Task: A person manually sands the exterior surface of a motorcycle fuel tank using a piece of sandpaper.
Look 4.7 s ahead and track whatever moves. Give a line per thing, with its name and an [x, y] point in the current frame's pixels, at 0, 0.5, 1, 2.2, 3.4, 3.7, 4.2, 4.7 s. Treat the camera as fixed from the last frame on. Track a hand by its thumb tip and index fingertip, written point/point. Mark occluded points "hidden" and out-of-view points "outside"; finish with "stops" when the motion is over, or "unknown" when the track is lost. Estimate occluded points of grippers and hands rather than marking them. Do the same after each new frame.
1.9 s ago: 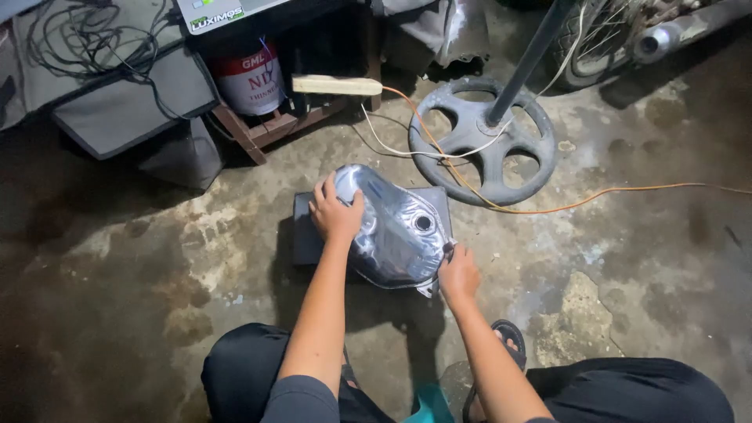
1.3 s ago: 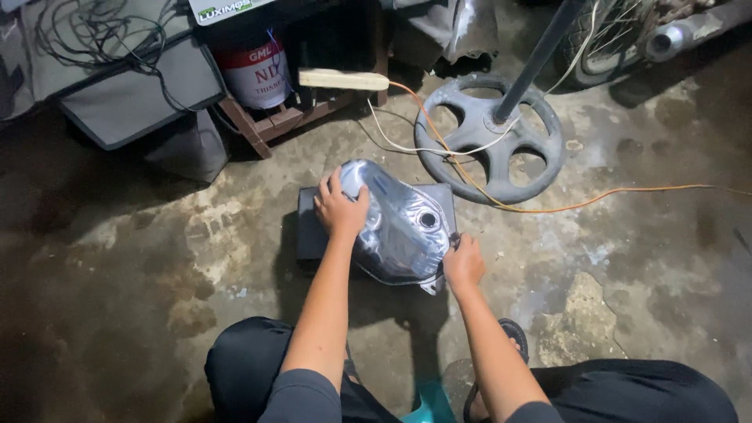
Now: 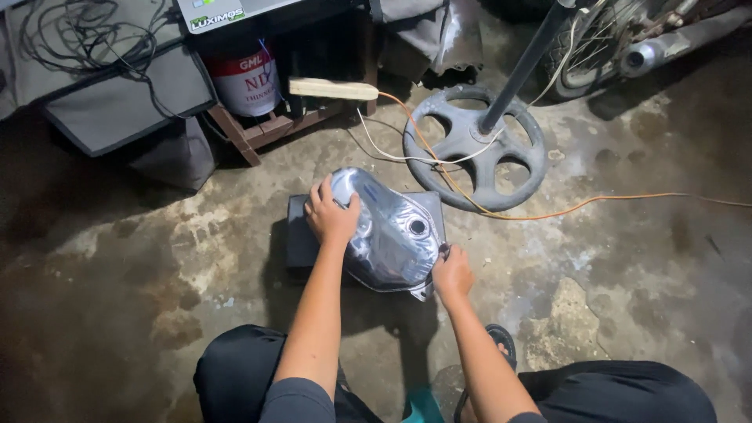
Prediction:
folded brown sandpaper: [444, 250] [445, 244] [442, 243] [443, 264] [460, 272] [451, 271] [447, 258] [448, 249]
right hand: [442, 257]/[447, 257] [443, 251]/[448, 251] [441, 248]/[446, 245] [437, 267]/[452, 257] [459, 266]/[464, 269] [445, 266]/[455, 270] [441, 258]/[450, 261] [438, 250]/[451, 250]

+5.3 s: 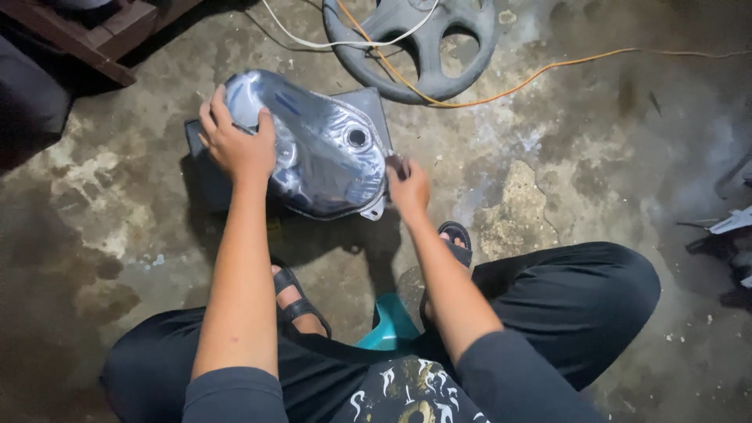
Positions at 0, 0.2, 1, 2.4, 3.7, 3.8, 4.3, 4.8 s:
folded brown sandpaper: [397, 166] [401, 163] [385, 120] [401, 162] [400, 150] [401, 159] [401, 146] [392, 133]
right hand: [388, 168]/[402, 164] [389, 164]/[414, 159] [372, 123]/[388, 121] [390, 166]/[407, 158] [390, 154]/[409, 146] [391, 164]/[409, 156] [387, 150]/[404, 142] [381, 138]/[395, 137]

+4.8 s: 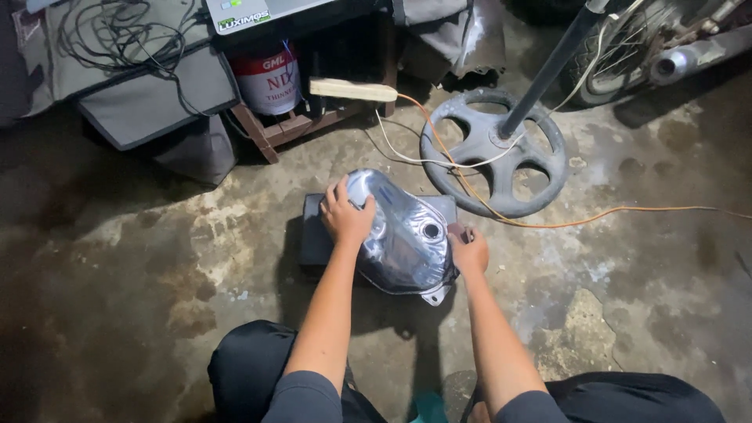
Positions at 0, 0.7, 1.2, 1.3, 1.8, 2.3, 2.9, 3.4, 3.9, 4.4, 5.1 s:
folded brown sandpaper: [459, 233] [462, 254] [452, 224] [453, 228] [460, 259] [451, 228] [458, 252] [450, 226] [459, 257] [449, 226] [457, 246]
right hand: [449, 234]/[461, 236] [455, 253]/[469, 251] [446, 228]/[455, 228] [447, 230]/[456, 232] [454, 259]/[462, 263] [447, 230]/[456, 224] [454, 254]/[465, 249] [446, 231]/[456, 222] [453, 258]/[462, 255] [446, 232]/[452, 227] [452, 247]/[462, 241]

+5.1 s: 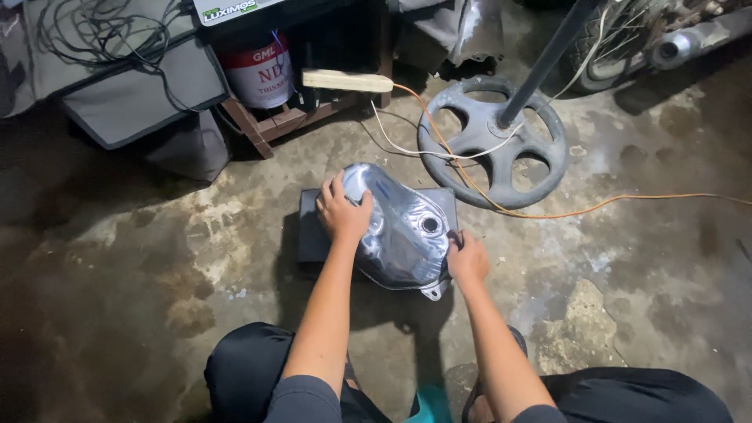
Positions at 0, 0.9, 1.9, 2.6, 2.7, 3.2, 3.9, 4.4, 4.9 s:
folded brown sandpaper: [456, 239] [454, 250] [450, 238] [445, 224] [448, 229] [447, 221] [450, 235] [445, 226] [450, 231]
right hand: [451, 240]/[461, 234] [451, 257]/[456, 255] [447, 246]/[450, 242] [446, 229]/[448, 226] [449, 237]/[450, 231] [447, 228]/[449, 222] [450, 242]/[453, 240] [445, 234]/[448, 230] [451, 239]/[454, 235]

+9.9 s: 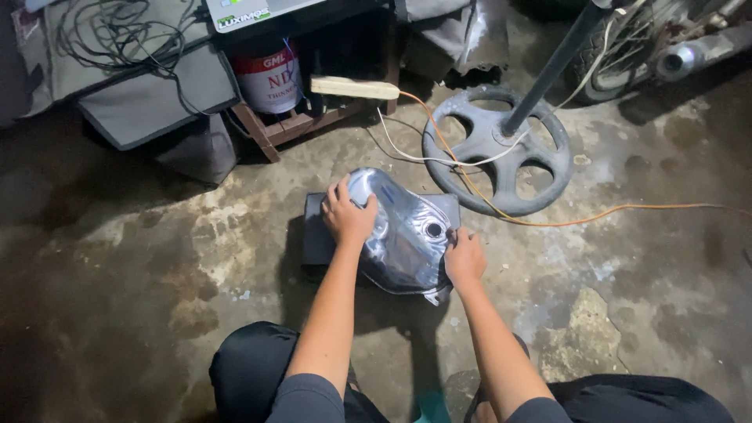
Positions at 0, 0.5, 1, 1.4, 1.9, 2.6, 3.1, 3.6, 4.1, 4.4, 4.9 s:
folded brown sandpaper: [452, 236] [452, 235] [453, 246] [461, 239] [473, 246] [462, 247] [467, 254] [456, 230] [461, 239] [460, 234] [454, 221]
right hand: [453, 244]/[456, 242] [451, 243]/[455, 236] [448, 248]/[455, 253] [453, 240]/[464, 235] [464, 243]/[476, 240] [453, 249]/[462, 245] [459, 253]/[471, 252] [452, 230]/[456, 230] [455, 239]/[461, 235] [452, 234]/[458, 233] [444, 221]/[450, 216]

